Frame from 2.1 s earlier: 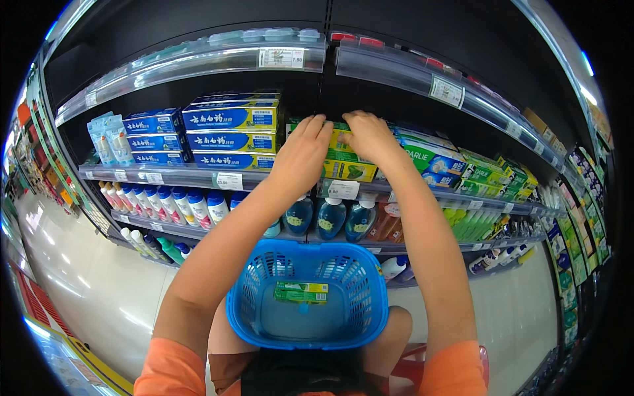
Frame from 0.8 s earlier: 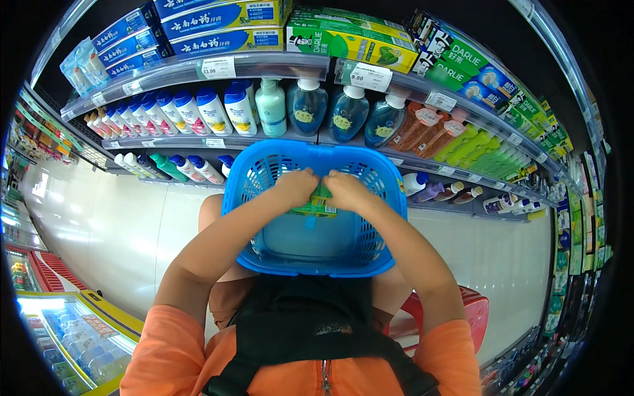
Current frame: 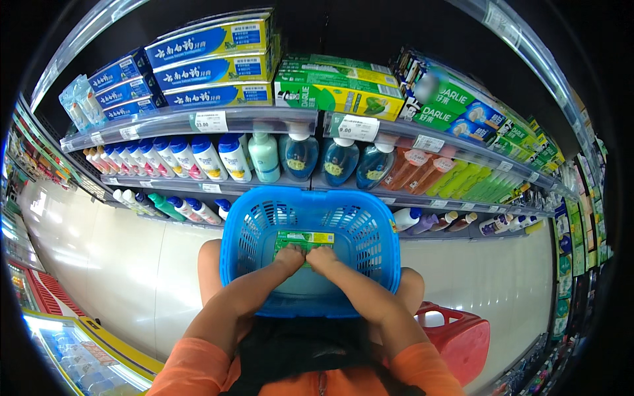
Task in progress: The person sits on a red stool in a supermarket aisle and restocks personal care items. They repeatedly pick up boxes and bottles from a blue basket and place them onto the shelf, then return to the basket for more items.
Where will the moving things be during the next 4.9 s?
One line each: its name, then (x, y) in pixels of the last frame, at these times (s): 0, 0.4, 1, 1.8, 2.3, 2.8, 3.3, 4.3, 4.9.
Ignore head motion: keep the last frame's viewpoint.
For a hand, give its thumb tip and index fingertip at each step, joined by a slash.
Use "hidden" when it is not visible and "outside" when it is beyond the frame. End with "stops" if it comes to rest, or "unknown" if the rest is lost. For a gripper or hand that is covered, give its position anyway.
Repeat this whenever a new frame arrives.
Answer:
green and yellow toothpaste box: (340, 99) (340, 99) (339, 95) (319, 211) (310, 237) (307, 236) stops
green and yellow toothpaste box: (338, 76) (338, 76) (338, 76) (338, 76) (338, 76) (338, 76) (338, 76) (357, 81) (311, 237)
left hand: (298, 260)/(298, 255) (305, 224)/(305, 218) (321, 106)/(327, 79) (302, 216)/(310, 203) (299, 232)/(302, 226) (298, 231)/(300, 226) (324, 135)/(330, 115) (327, 90)/(345, 62) (300, 235)/(303, 223)
right hand: (316, 263)/(314, 263) (322, 219)/(321, 216) (346, 106)/(350, 77) (331, 225)/(330, 205) (317, 237)/(317, 229) (314, 231)/(313, 224) (343, 137)/(343, 110) (375, 98)/(375, 68) (325, 238)/(322, 226)

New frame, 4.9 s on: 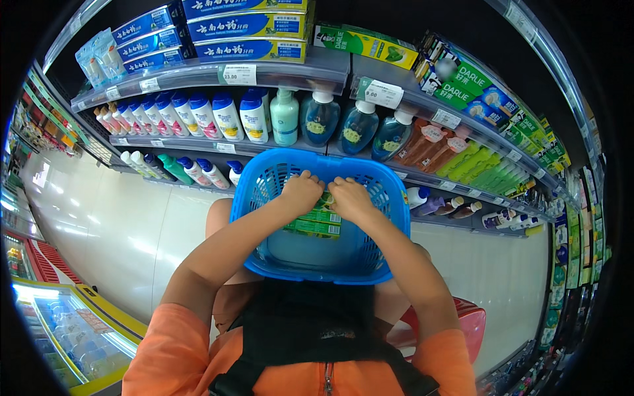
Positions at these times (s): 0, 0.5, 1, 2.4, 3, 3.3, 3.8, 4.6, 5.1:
green and yellow toothpaste box: (323, 203) (314, 216) (314, 214) stops
green and yellow toothpaste box: (366, 46) (366, 46) (366, 46) (365, 51) (346, 159) (318, 215) (314, 222) stops
left hand: (311, 200)/(315, 189) (304, 211)/(307, 200) (304, 213)/(315, 203) (352, 57)/(360, 34) (330, 165)/(335, 144) (306, 226)/(308, 207) (302, 228)/(306, 213) (304, 212)/(298, 189) (305, 196)/(306, 192)
right hand: (336, 205)/(334, 193) (324, 218)/(321, 202) (323, 215)/(320, 204) (378, 62)/(375, 46) (353, 171)/(353, 148) (325, 224)/(324, 210) (320, 231)/(321, 216) (327, 220)/(337, 188) (327, 197)/(326, 193)

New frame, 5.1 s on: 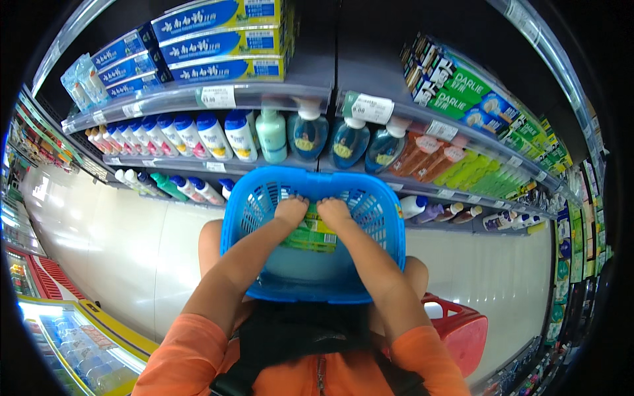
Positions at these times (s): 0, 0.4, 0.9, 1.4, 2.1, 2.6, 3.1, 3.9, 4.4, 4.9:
green and yellow toothpaste box: (312, 212) (315, 209) (378, 46) (361, 53) stops
green and yellow toothpaste box: (312, 227) (312, 227) (312, 227) (312, 227) (312, 227) (312, 223) (311, 217) (366, 60) (361, 63) (359, 59)
left hand: (300, 210)/(302, 206) (305, 205)/(307, 199) (335, 49)/(354, 26) (333, 51)/(341, 41) (331, 148)/(336, 142) (295, 226)/(298, 219) (296, 217)/(301, 211) (331, 73)/(359, 44) (326, 70)/(344, 47) (325, 64)/(345, 43)
right hand: (323, 210)/(322, 206) (327, 209)/(327, 202) (389, 63)/(393, 47) (369, 59)/(371, 47) (345, 147)/(351, 147) (323, 227)/(323, 220) (323, 222)/(321, 211) (384, 89)/(390, 60) (375, 73)/(374, 54) (375, 64)/(374, 48)

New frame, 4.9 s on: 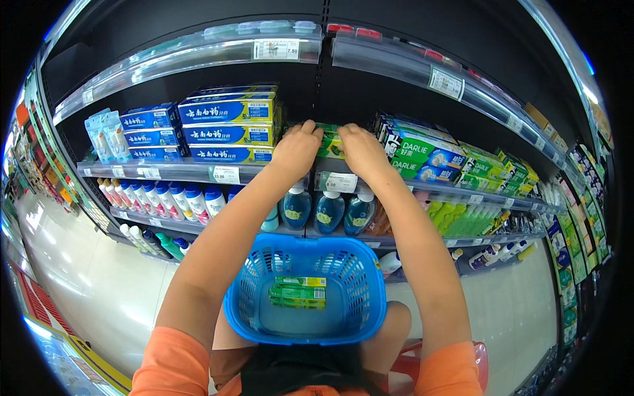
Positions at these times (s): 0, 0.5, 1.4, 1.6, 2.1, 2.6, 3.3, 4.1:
green and yellow toothpaste box: (297, 293) (297, 293) (310, 271) (323, 221) (333, 145) (330, 151) (330, 155) (330, 160)
left hand: (304, 149)/(319, 130) (298, 270)/(299, 258) (297, 280)/(301, 261) (302, 235)/(312, 209) (311, 156)/(321, 132) (310, 159)/(319, 138) (307, 164)/(322, 140) (283, 285)/(287, 276)
right hand: (343, 145)/(341, 132) (313, 270)/(314, 259) (323, 280)/(322, 262) (340, 236)/(339, 214) (348, 160)/(345, 134) (343, 161)/(341, 140) (327, 125)/(331, 118) (314, 285)/(309, 278)

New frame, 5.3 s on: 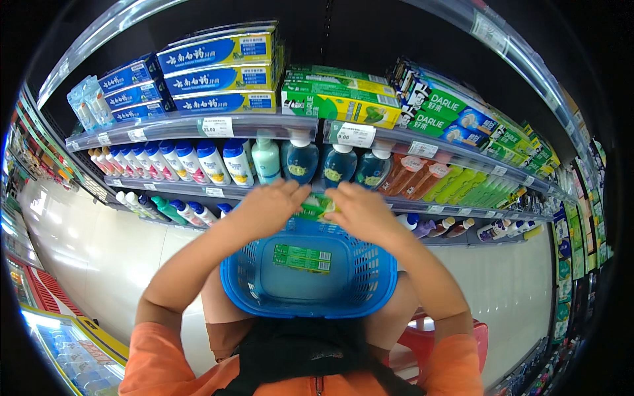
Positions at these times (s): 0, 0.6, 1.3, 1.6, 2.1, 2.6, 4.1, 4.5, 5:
green and yellow toothpaste box: (315, 206) (341, 55) (337, 63) (336, 52) stops
green and yellow toothpaste box: (302, 254) (302, 254) (302, 254) (302, 254) (302, 260) (301, 260) (345, 72) (339, 63) (339, 63)
left hand: (295, 211)/(305, 190) (310, 50)/(324, 40) (327, 95)/(346, 71) (299, 245)/(298, 231) (294, 274)/(300, 248) (293, 268)/(296, 251) (323, 70)/(329, 53) (323, 165)/(330, 144) (290, 281)/(292, 260)
right hand: (329, 218)/(330, 196) (344, 53)/(346, 38) (350, 83)/(351, 66) (314, 236)/(318, 225) (306, 278)/(307, 250) (308, 274)/(307, 251) (357, 79)/(353, 56) (343, 144)/(350, 135) (306, 283)/(303, 261)

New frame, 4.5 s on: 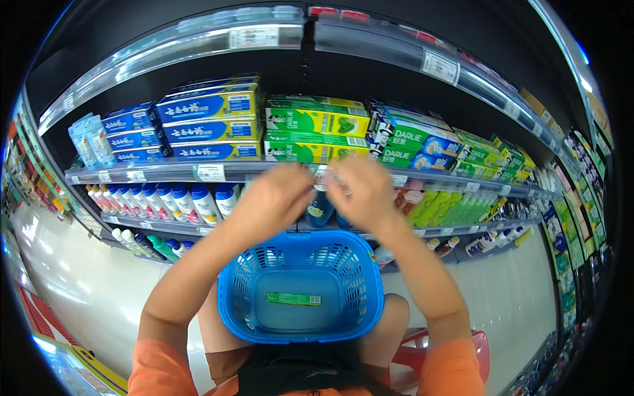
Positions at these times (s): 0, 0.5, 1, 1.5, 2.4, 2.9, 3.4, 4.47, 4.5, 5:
green and yellow toothpaste box: (293, 299) (294, 300) (303, 293) (323, 127) (319, 116) (320, 127) stops
dark teal pump bottle: (286, 199) (286, 199) (286, 199) (286, 199) (286, 199) (286, 200) (286, 220) (274, 262) (273, 261) (281, 268)
left hand: (308, 202)/(313, 184) (285, 313)/(287, 293) (290, 300)/(295, 282) (297, 148)/(310, 117) (305, 141)/(311, 114) (281, 200)/(272, 170) (284, 224)/(281, 196) (268, 251)/(268, 247) (267, 252)/(267, 246) (304, 220)/(298, 193)
right hand: (324, 183)/(329, 175) (301, 314)/(297, 293) (309, 300)/(304, 284) (336, 152)/(339, 124) (335, 139)/(336, 118) (286, 192)/(297, 173) (284, 216)/(293, 196) (273, 264)/(278, 245) (273, 264)/(278, 244) (323, 211)/(334, 190)

